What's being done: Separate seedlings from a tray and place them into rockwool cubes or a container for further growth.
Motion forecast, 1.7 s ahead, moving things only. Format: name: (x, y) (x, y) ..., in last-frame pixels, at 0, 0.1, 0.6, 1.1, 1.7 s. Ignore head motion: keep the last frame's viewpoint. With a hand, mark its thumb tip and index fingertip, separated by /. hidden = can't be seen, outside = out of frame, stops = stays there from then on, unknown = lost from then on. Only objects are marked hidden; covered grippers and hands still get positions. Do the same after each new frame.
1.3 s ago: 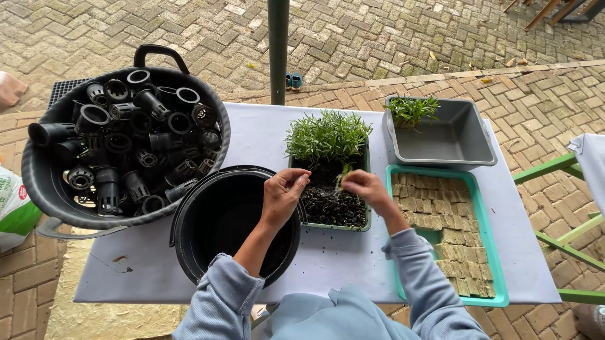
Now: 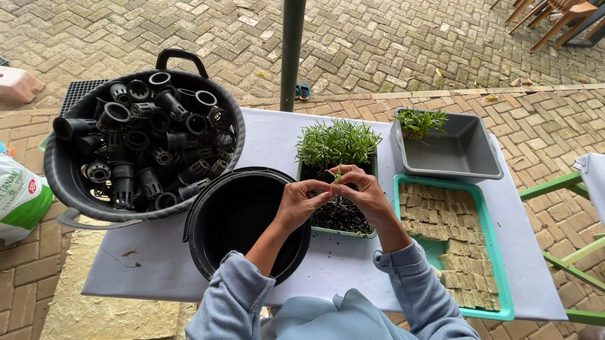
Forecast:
small green seedling: (336, 181) (335, 180) (325, 175) (323, 175) (316, 174)
left hand: (333, 194)/(332, 188) (333, 194)/(331, 191) (324, 187)/(324, 186) (324, 188)/(325, 186) (318, 184)/(318, 184)

